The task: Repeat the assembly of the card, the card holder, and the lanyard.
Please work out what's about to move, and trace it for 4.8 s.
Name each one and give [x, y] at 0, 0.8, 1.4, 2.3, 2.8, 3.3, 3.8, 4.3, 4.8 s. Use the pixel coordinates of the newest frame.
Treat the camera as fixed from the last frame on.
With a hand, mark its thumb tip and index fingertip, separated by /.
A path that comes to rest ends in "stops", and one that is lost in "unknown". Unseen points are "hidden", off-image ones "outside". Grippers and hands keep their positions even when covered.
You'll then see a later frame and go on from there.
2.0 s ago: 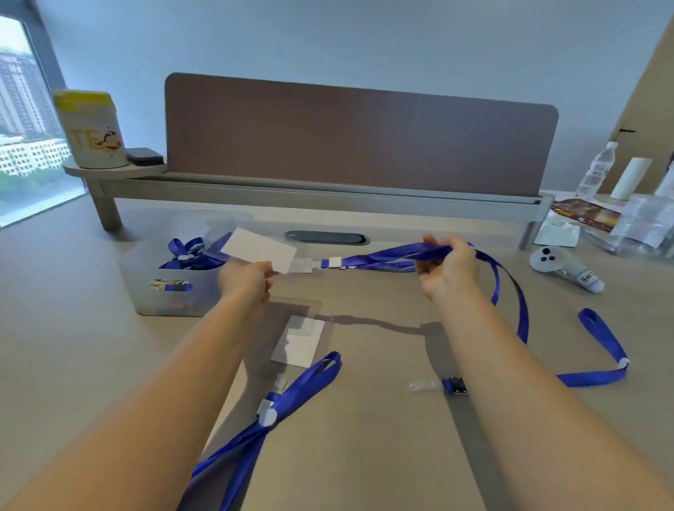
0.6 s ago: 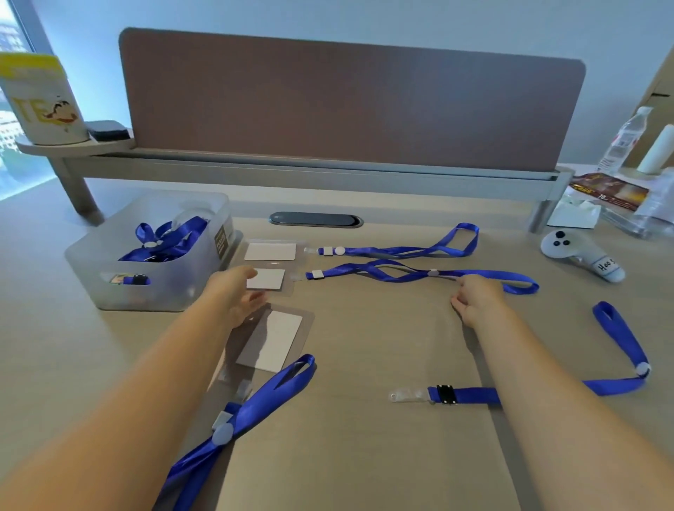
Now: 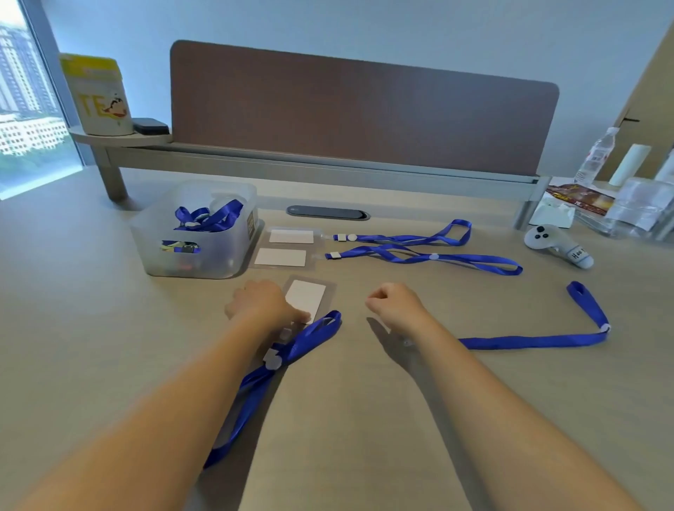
clear card holder with white card: [303, 300] [298, 168] [265, 215] [287, 241] [292, 279] [294, 274] [296, 279] [290, 283] [297, 259]
blue lanyard: [274, 361] [278, 322] [362, 312] [363, 310] [331, 332] [345, 326] [347, 328] [342, 325] [339, 329]
left hand: [308, 313]/[276, 313] [282, 185]/[288, 180] [270, 222]/[264, 217] [279, 218]/[284, 217] [288, 228]/[305, 207] [280, 273]/[283, 253] [296, 244]/[289, 242] [290, 201]/[295, 208] [308, 233]/[302, 211]
right hand: [367, 296]/[364, 296] [326, 263]/[324, 243] [311, 226]/[304, 226] [311, 219]/[322, 238] [303, 237]/[297, 247] [302, 233]/[298, 245] [306, 227]/[297, 242] [301, 218]/[293, 233] [309, 219]/[300, 229]

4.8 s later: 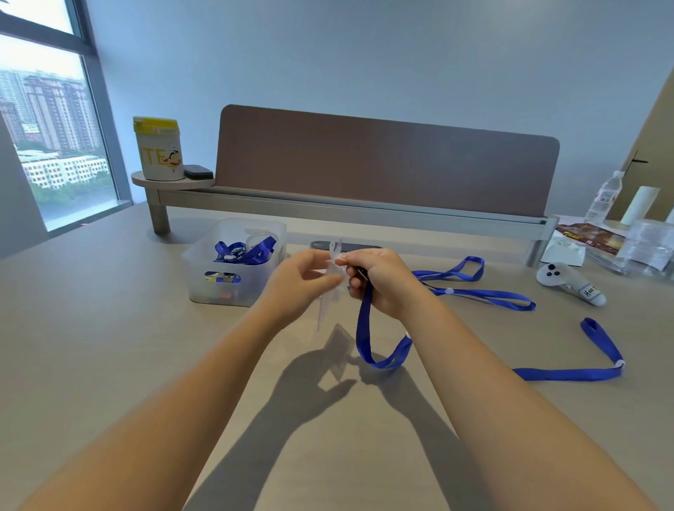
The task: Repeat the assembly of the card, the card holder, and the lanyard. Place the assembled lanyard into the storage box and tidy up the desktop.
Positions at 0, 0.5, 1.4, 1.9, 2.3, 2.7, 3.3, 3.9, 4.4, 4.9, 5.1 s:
clear card holder with white card: [329, 290] [307, 253] [297, 283] [290, 286] [269, 300] [254, 294] [172, 245] [160, 242] [249, 245] [348, 325] [365, 331]
blue lanyard: [372, 350] [397, 341] [362, 326] [369, 333] [359, 328] [363, 336] [283, 223] [240, 256] [231, 245] stops
left hand: [341, 268]/[335, 249] [298, 250]/[297, 247] [290, 276]/[288, 275] [283, 273]/[281, 270] [265, 273]/[263, 270] [249, 267]/[247, 264] [161, 219]/[163, 219] [146, 219]/[151, 219] [247, 247]/[252, 237] [348, 319]/[359, 304] [356, 320]/[366, 308]
right hand: [342, 256]/[335, 264] [349, 267]/[347, 280] [371, 346]/[376, 344] [368, 328]/[370, 323] [360, 334]/[365, 331] [353, 328]/[352, 324] [283, 196]/[276, 192] [234, 253]/[231, 246] [327, 270]/[323, 265] [433, 387]/[424, 368] [432, 374]/[433, 372]

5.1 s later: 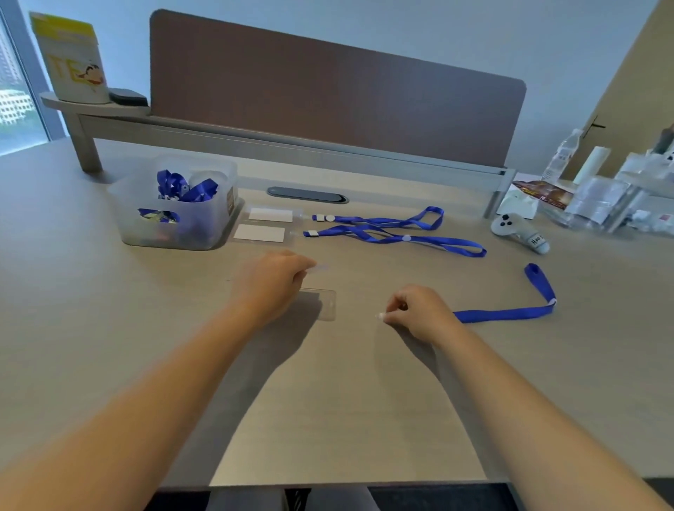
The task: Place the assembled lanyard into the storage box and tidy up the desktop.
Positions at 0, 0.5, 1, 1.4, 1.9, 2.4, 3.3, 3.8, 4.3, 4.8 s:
clear card holder with white card: [314, 271] [318, 233] [285, 244] [287, 246] [293, 246] [279, 218] [287, 246] [302, 245] [299, 244] [296, 226]
blue lanyard with black buckle: [509, 314] [466, 314] [375, 304] [370, 303] [373, 305] [368, 314] [366, 312] [370, 309] [355, 290] [368, 305]
left hand: [304, 259]/[315, 249] [304, 221]/[309, 216] [285, 207]/[292, 193] [292, 213]/[300, 204] [288, 199]/[296, 190] [277, 209]/[290, 178] [300, 239]/[305, 200] [305, 204]/[306, 208] [296, 200]/[295, 202] [285, 225]/[304, 273]
right hand: [380, 313]/[383, 312] [357, 229]/[348, 229] [322, 203]/[317, 204] [317, 198]/[311, 197] [304, 211]/[307, 211] [309, 221]/[303, 226] [305, 222]/[297, 225] [305, 214]/[295, 222] [297, 207]/[284, 215] [304, 204]/[297, 203]

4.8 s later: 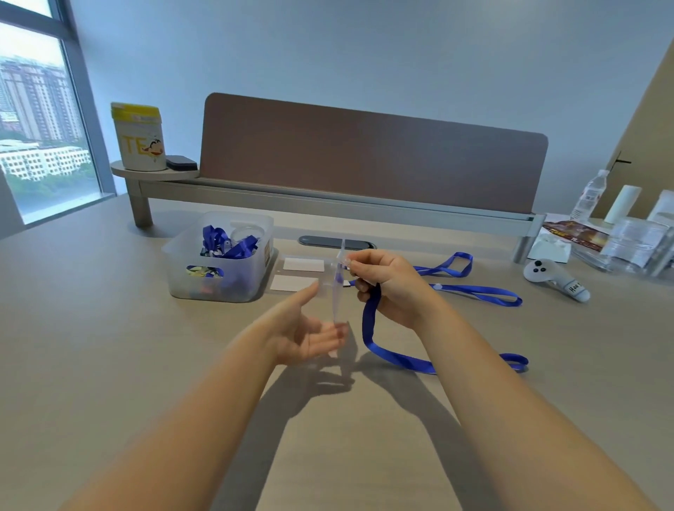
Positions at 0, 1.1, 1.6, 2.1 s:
clear card holder with white card: [338, 287] [278, 269] [281, 302] [294, 312]
blue lanyard with black buckle: [405, 361] [421, 285] [448, 308] [440, 322]
left hand: [325, 283]/[341, 329] [295, 280]/[295, 279] [292, 310]/[282, 306] [295, 308]/[289, 316]
right hand: [345, 266]/[339, 266] [453, 271]/[443, 271] [491, 301]/[485, 298] [488, 317]/[486, 318]

